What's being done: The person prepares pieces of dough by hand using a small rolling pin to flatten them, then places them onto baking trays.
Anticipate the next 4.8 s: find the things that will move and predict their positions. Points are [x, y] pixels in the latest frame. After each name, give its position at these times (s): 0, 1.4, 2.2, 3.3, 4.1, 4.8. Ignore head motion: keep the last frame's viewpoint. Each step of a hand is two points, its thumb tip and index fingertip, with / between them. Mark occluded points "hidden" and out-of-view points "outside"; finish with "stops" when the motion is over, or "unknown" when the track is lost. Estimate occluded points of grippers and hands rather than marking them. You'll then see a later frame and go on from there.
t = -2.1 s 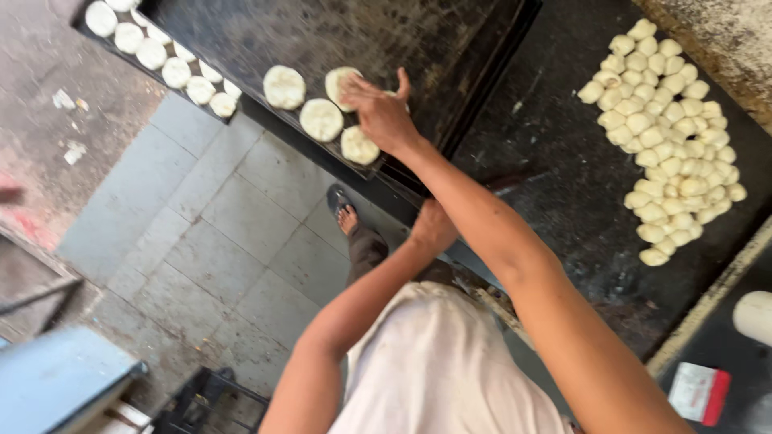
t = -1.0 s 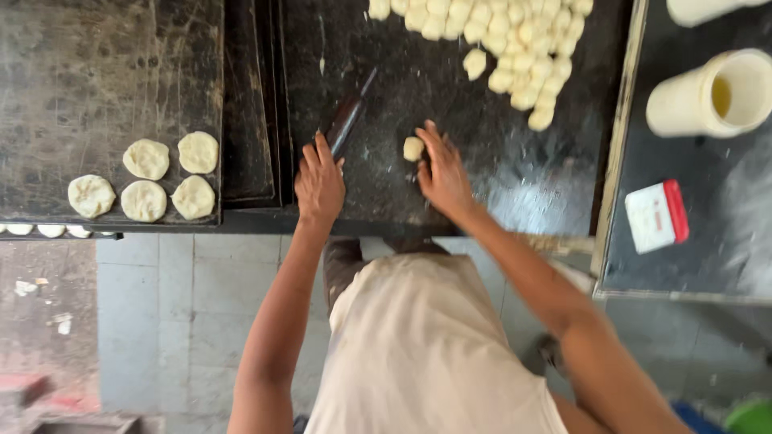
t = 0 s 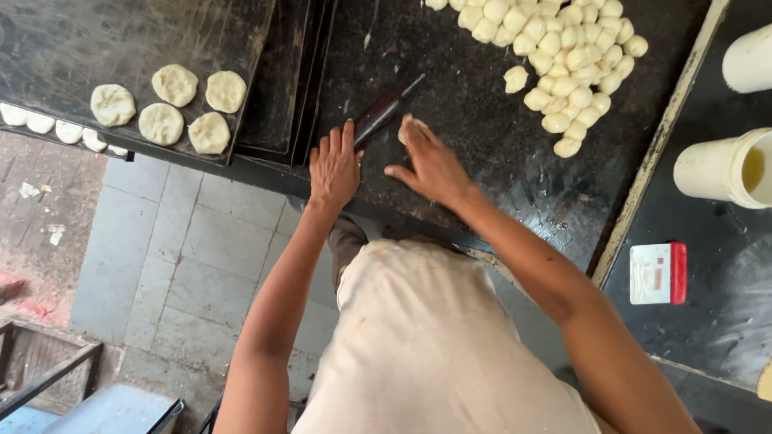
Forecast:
dark wooden rolling pin: [375, 118] hidden [357, 129] [360, 113] [366, 114] [398, 152]
pale dough piece: [411, 130] [172, 97] [129, 91] stops
left hand: [361, 153]/[348, 120] [355, 158]/[341, 136] [345, 163]/[340, 145] [353, 143]/[330, 114] [356, 139]/[335, 110] [389, 166]/[370, 132]
right hand: [393, 172]/[405, 124] [188, 99]/[182, 88] [326, 93]/[324, 83] [403, 142]/[387, 125] [368, 184]/[387, 142] [430, 113]/[429, 107]

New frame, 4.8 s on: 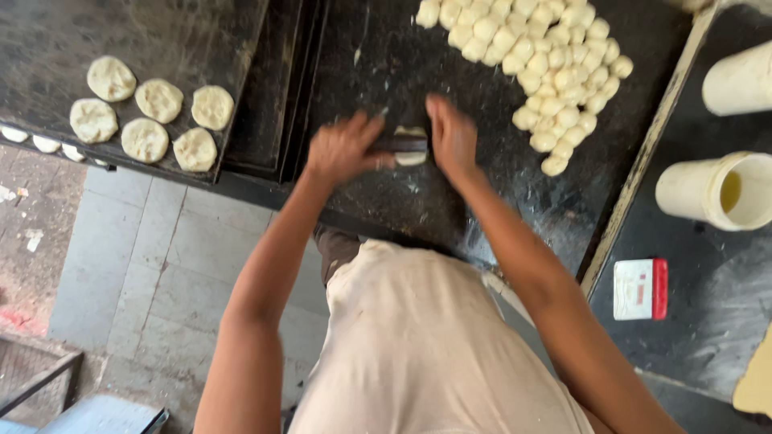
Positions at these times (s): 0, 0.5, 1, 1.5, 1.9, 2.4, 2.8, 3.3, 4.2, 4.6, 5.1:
dark wooden rolling pin: [399, 143] [364, 130] [363, 131] [403, 139] [347, 119] [367, 128] [382, 135] [389, 137] [398, 113] [398, 116] [426, 157]
pale dough piece: [410, 146] [417, 149] [414, 145] [414, 148] [411, 124] [112, 81] [67, 89] [102, 98] stops
pale dough piece: hidden hidden hidden hidden hidden hidden hidden hidden [436, 87] [435, 142] [434, 155]
left hand: [390, 157]/[372, 122] [362, 154]/[336, 134] [360, 156]/[335, 136] [393, 157]/[372, 128] [351, 148]/[325, 127] [356, 172]/[354, 153] [372, 177]/[373, 156] [372, 174]/[359, 143] [384, 151]/[366, 120] [401, 147]/[376, 128] [418, 165]/[402, 136]
right hand: [433, 105]/[433, 99] [420, 151]/[426, 143] [418, 135]/[416, 133] [434, 118]/[435, 118] [411, 132]/[418, 119] [68, 106]/[54, 95] [74, 94]/[40, 90] [502, 141]/[511, 130] [446, 116]/[435, 107] [417, 181]/[429, 146] [457, 124]/[452, 115]

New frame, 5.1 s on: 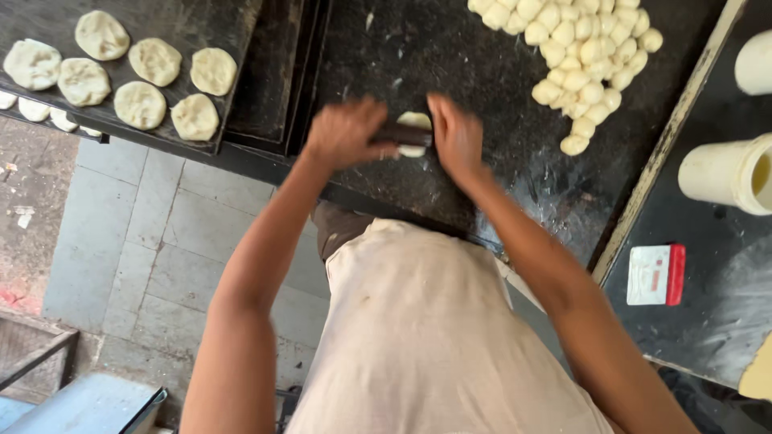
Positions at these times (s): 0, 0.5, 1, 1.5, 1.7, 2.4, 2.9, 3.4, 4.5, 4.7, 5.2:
dark wooden rolling pin: [402, 134] [394, 123] [387, 114] [370, 111] [362, 96] [366, 83] [372, 97] [398, 136] [387, 113] [385, 109] [384, 133]
pale dough piece: [413, 133] [344, 132] outside stops
pale dough piece: [574, 145] [574, 145] [574, 145] [574, 145] [563, 133] [436, 86] [415, 135] [410, 128] [6, 4] outside outside
left hand: [393, 142]/[376, 108] [350, 128]/[334, 105] [366, 157]/[364, 133] [347, 139]/[339, 114] [350, 131]/[329, 100] [355, 124]/[331, 96] [368, 123]/[342, 93] [393, 150]/[378, 115] [354, 150]/[345, 130] [356, 161]/[358, 139] [358, 171]/[365, 152]
right hand: [437, 98]/[433, 87] [332, 119]/[329, 108] outside [397, 78]/[408, 109] [530, 127]/[555, 119] [441, 102]/[433, 86] [376, 177]/[400, 127] [436, 109]/[434, 105] outside outside [116, 52]/[121, 47]

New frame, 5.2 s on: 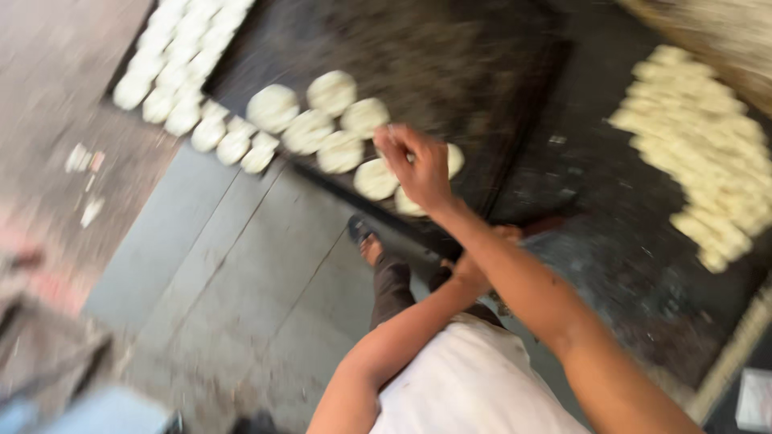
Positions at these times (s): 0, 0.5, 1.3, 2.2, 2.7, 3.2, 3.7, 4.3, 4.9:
dark wooden rolling pin: [534, 228] [523, 216] [543, 219] [581, 229] [531, 207] [529, 201] [525, 216] [551, 194] [548, 197]
pale dough piece: hidden [677, 215] hidden [565, 244] [560, 234] [192, 83] [227, 108] stops
pale dough piece: hidden hidden hidden hidden hidden hidden hidden [618, 231] [591, 248]
left hand: [502, 258]/[509, 241] [505, 244]/[496, 215] [527, 250]/[519, 222] [576, 248]/[557, 214] [515, 229]/[506, 210] [494, 245]/[494, 230] [501, 243]/[505, 219] [529, 222]/[527, 193] [525, 222]/[523, 192]
right hand: [384, 145]/[384, 140] [680, 224]/[700, 209] [588, 247]/[588, 223] [615, 210]/[613, 209] [557, 221]/[556, 216] [209, 96]/[198, 94] [559, 195]/[559, 186] [638, 236]/[638, 225] [585, 263]/[600, 235]

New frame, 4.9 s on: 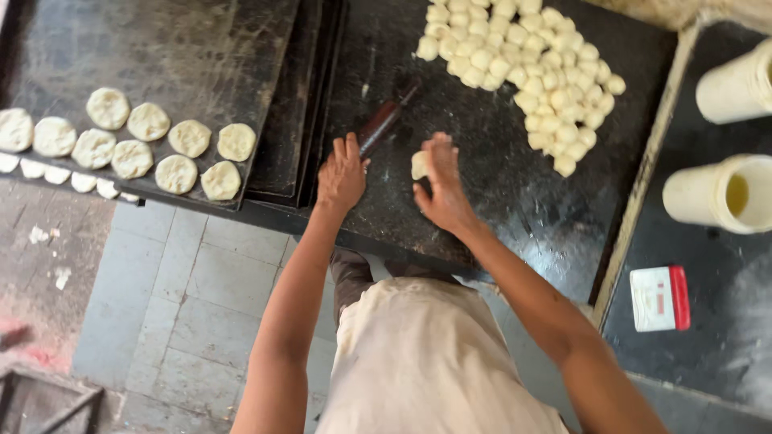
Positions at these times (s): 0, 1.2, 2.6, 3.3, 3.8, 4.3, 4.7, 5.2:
dark wooden rolling pin: [378, 125] [381, 131] [400, 136] [380, 156] [381, 139] [377, 137] [376, 136] [390, 144]
pale dough piece: [421, 164] [406, 153] [36, 83] [96, 94] stops
pale dough piece: hidden hidden hidden hidden [429, 158] [419, 143] [408, 133] [413, 165]
left hand: [366, 157]/[347, 128] [380, 155]/[359, 133] [385, 183]/[386, 165] [364, 187]/[351, 157] [371, 176]/[351, 147] [372, 173]/[350, 146] [370, 169]/[349, 143] [383, 161]/[367, 136]
right hand: [420, 181]/[420, 149] [398, 161]/[408, 149] [47, 83]/[32, 81] [404, 100]/[407, 94] [444, 163]/[441, 153] [425, 165]/[416, 145] [422, 144]/[412, 128] [418, 152]/[421, 150]

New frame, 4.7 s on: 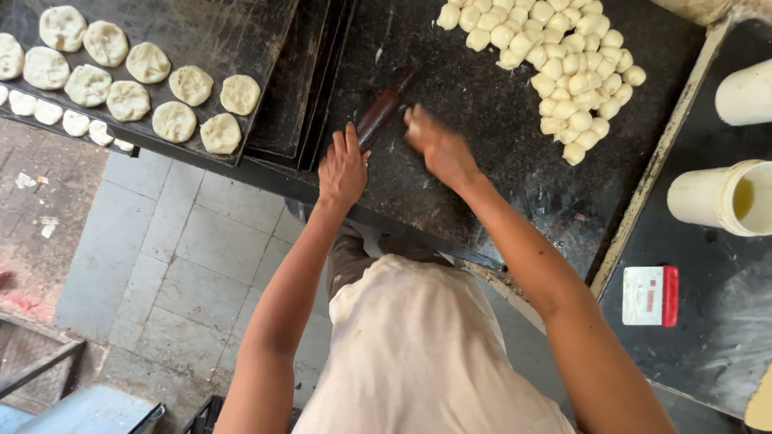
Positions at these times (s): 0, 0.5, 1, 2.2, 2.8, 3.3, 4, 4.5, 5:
dark wooden rolling pin: [376, 116] [390, 126] [400, 167] hidden [383, 140] [386, 131] [387, 135] [396, 131] [422, 143]
pale dough piece: [410, 117] [412, 151] [414, 146] outside hidden hidden [66, 24] hidden hidden
pale dough piece: hidden hidden hidden hidden hidden [454, 148] [442, 128] [439, 155] [427, 161]
left hand: [367, 151]/[347, 120] [381, 143]/[366, 115] [389, 178]/[382, 143] [386, 190]/[392, 172] [369, 167]/[356, 138] [377, 161]/[358, 137] [379, 162]/[359, 138] [390, 153]/[369, 125] [416, 147]/[393, 123]
right hand: [423, 129]/[414, 112] [419, 138]/[421, 136] [440, 134]/[444, 121] [19, 17]/[6, 12] [471, 67]/[487, 45] [452, 169]/[460, 135] [452, 138]/[442, 122] [400, 185]/[423, 139] [452, 113]/[453, 111]

